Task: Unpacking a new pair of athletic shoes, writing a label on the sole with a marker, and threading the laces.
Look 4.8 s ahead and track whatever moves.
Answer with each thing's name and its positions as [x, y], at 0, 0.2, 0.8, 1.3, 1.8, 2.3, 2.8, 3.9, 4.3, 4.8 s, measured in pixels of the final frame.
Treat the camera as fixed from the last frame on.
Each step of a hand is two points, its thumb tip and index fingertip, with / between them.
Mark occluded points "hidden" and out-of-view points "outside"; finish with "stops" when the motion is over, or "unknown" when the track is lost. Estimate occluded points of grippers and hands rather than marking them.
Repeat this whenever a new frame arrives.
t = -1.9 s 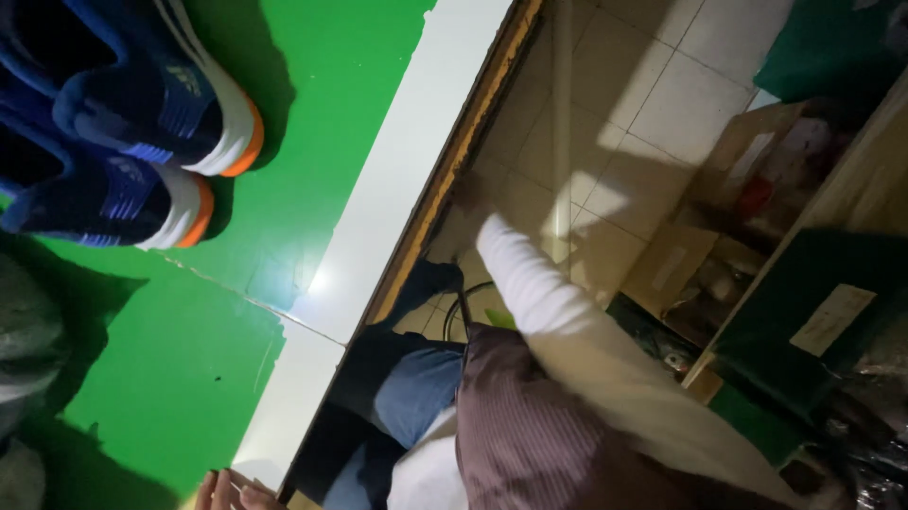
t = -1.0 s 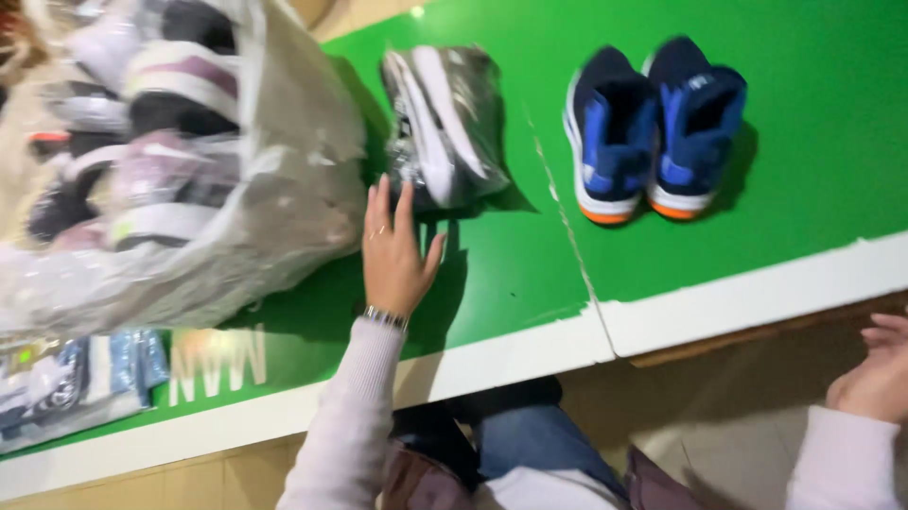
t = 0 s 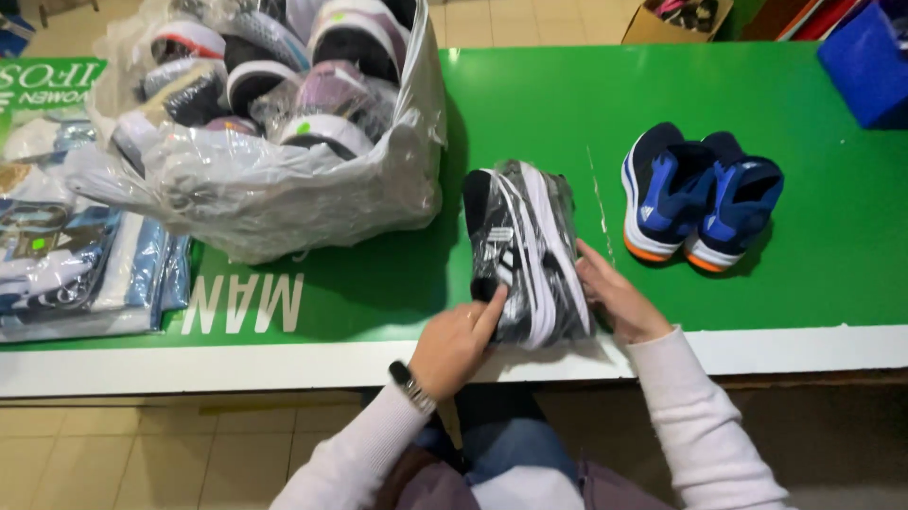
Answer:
black sneaker with white stripes: [550, 252] [555, 265] [539, 343] [554, 343] [489, 352] [498, 350] [490, 343] [474, 349] [490, 366] [493, 387]
black striped sneaker with green sticker: [497, 255] [487, 272] [436, 324] [460, 300] [437, 279] [458, 296] [442, 307] [442, 301] [455, 305] [470, 312]
clear plastic wrap: [528, 255] [522, 271] [502, 341] [512, 332] [462, 339] [465, 348] [454, 358] [480, 378] [577, 331] [623, 340]
left hand: [490, 340]/[501, 288] [458, 369]/[482, 338] [454, 371]/[453, 335] [468, 383]/[428, 340] [403, 367]/[392, 335] [390, 381]/[385, 378] [434, 419]/[419, 410] [488, 432]/[469, 396] [463, 416]/[433, 346] [452, 429]/[429, 349]
right hand: [578, 267]/[580, 242] [546, 332]/[583, 253] [577, 322]/[535, 306] [511, 363]/[546, 305] [506, 356]/[535, 347] [478, 394]/[467, 389] [483, 387]/[451, 366] [495, 396]/[489, 378] [620, 350]/[620, 342] [706, 353]/[701, 349]

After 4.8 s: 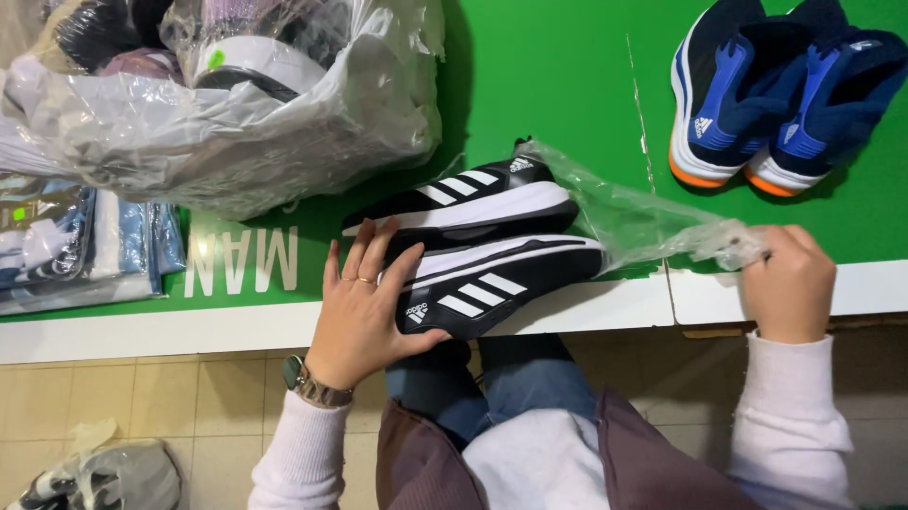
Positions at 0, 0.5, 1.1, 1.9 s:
black sneaker with white stripes: [494, 286] [510, 313] [575, 336] [718, 388]
black striped sneaker with green sticker: [468, 198] [497, 222] [509, 221] [566, 226]
clear plastic wrap: [653, 227] [788, 193] [584, 58] outside
left hand: [444, 331]/[416, 245] [438, 338]/[433, 257] [435, 327]/[412, 257] [381, 259]/[387, 240]
right hand: [754, 245]/[749, 240] outside outside outside

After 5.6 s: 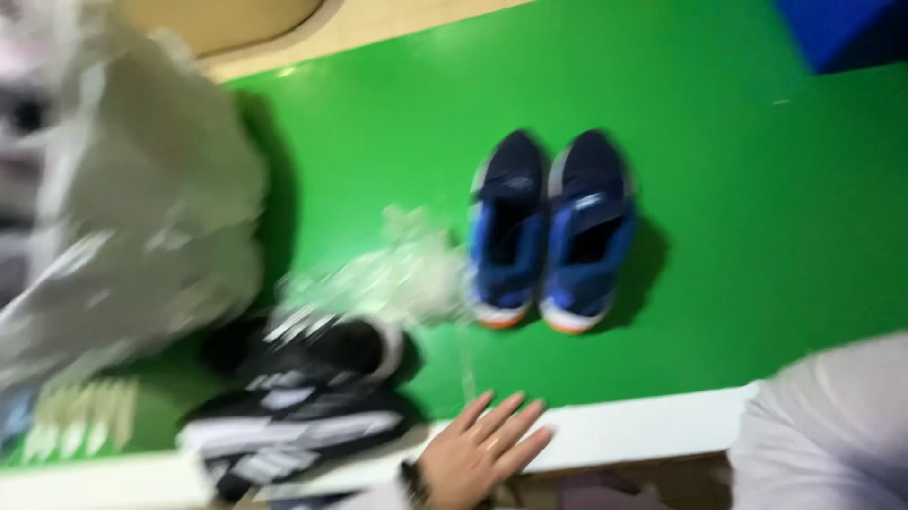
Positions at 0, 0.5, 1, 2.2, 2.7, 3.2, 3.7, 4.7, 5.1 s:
black sneaker with white stripes: [298, 442] [298, 442] [271, 467] outside outside outside outside outside outside
red and silver pen: hidden [659, 415] [627, 463] outside outside outside outside outside outside
left hand: [511, 455]/[546, 422] [550, 493]/[572, 461] [318, 488]/[306, 439] outside outside outside outside outside outside

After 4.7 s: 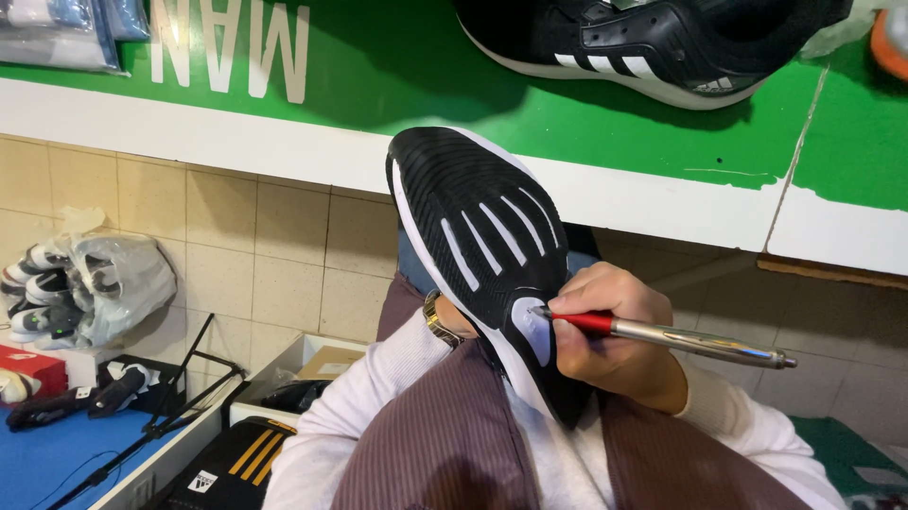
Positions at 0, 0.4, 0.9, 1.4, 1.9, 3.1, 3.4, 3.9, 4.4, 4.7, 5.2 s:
black sneaker with white stripes: [485, 262] [464, 242] [417, 156] [425, 137] [406, 142] stops
black striped sneaker with green sticker: [631, 45] [631, 45] [602, 27] [799, 91] [566, 245] [541, 169] [541, 173] [549, 172] [549, 173] [546, 190] [591, 231]
red and silver pen: [667, 337] [742, 322] [728, 104] outside [748, 300] [729, 327] [725, 336] [733, 337] [727, 341] [857, 364] [833, 303]
left hand: [495, 306]/[507, 282] [473, 301]/[487, 256] [377, 188]/[348, 143] [430, 182]/[352, 125] [588, 346]/[561, 220] [579, 258]/[579, 208] [582, 261]/[575, 205] [585, 261]/[579, 206] [585, 263]/[582, 207] [578, 270]/[574, 201] [556, 285]/[590, 242]
right hand: [553, 322]/[568, 301] [694, 261]/[689, 242] [682, 94]/[721, 62] outside [705, 266]/[689, 256] [623, 257]/[649, 249] [617, 259]/[644, 253] [625, 262]/[652, 256] [627, 260]/[650, 255] [769, 272]/[775, 246] [839, 267]/[782, 257]

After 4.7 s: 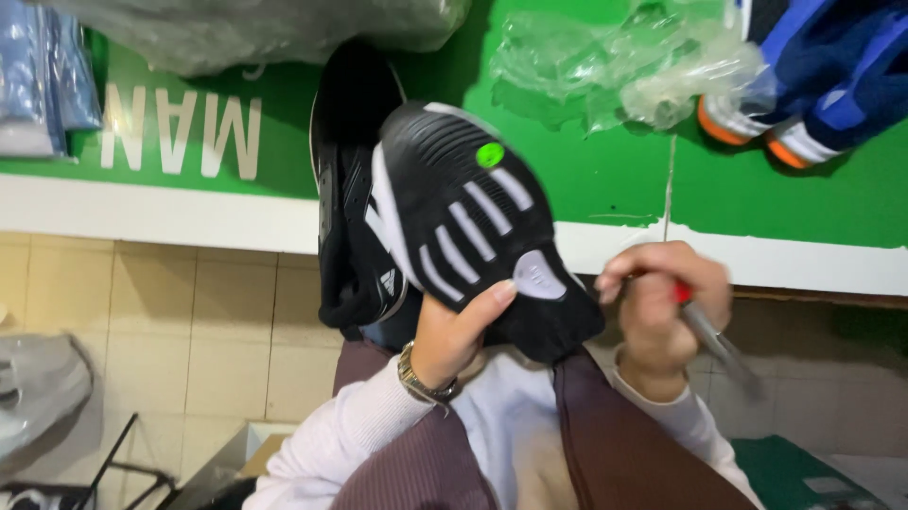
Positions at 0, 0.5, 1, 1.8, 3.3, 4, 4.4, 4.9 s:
black sneaker with white stripes: [352, 191] [352, 191] [392, 172] [415, 210] [416, 224] [422, 215] [421, 216] [415, 213]
black striped sneaker with green sticker: [475, 227] [499, 259] [626, 133] [565, 138] stops
red and silver pen: [712, 337] [693, 297] [680, 274] [436, 277] [462, 265] [472, 227] [469, 224] [473, 250]
left hand: [508, 292]/[500, 236] [492, 309]/[517, 272] [361, 277]/[336, 238] [389, 256]/[367, 201] [405, 227]/[401, 195] [385, 173]/[390, 174] [385, 174]/[390, 175] [397, 235]/[391, 190]
right hand: [644, 276]/[647, 257] [690, 269]/[655, 267] [653, 216]/[696, 228] [410, 287]/[418, 232] [426, 241]/[432, 199] [436, 169]/[433, 154] [432, 169]/[432, 156] [439, 224]/[447, 189]

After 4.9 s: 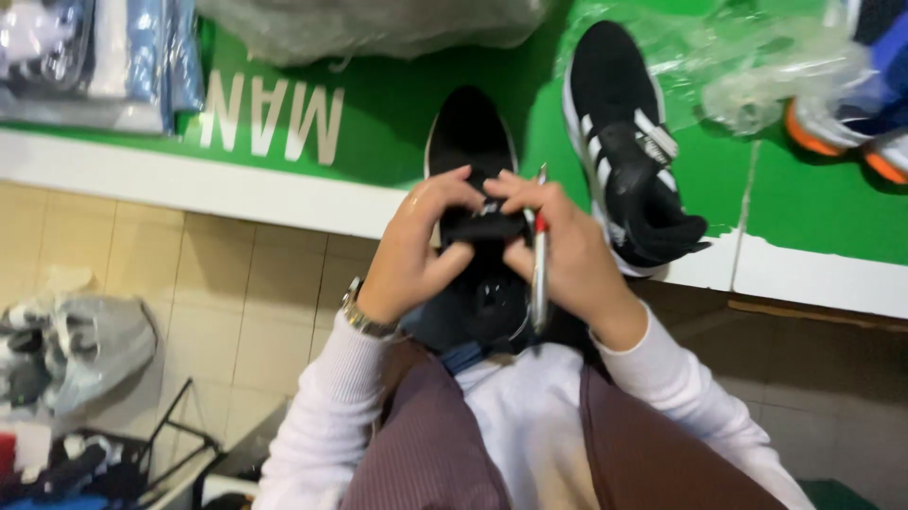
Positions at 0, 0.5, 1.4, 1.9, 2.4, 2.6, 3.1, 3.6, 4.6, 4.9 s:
black sneaker with white stripes: [475, 220] [522, 221] [470, 187] [447, 172] [406, 106] [389, 109] [377, 118] [393, 127] [507, 202] [520, 194]
red and silver pen: [539, 255] [758, 350] hidden hidden hidden hidden hidden hidden hidden hidden
blue sneaker with orange heel: [844, 78] [844, 78] [844, 78] outside [737, 18] [601, 75] [528, 118] [502, 127] [880, 10] outside
left hand: [464, 237]/[464, 194] [496, 254]/[525, 206] unknown
right hand: [507, 228]/[518, 195] [686, 303]/[679, 239] outside outside unknown

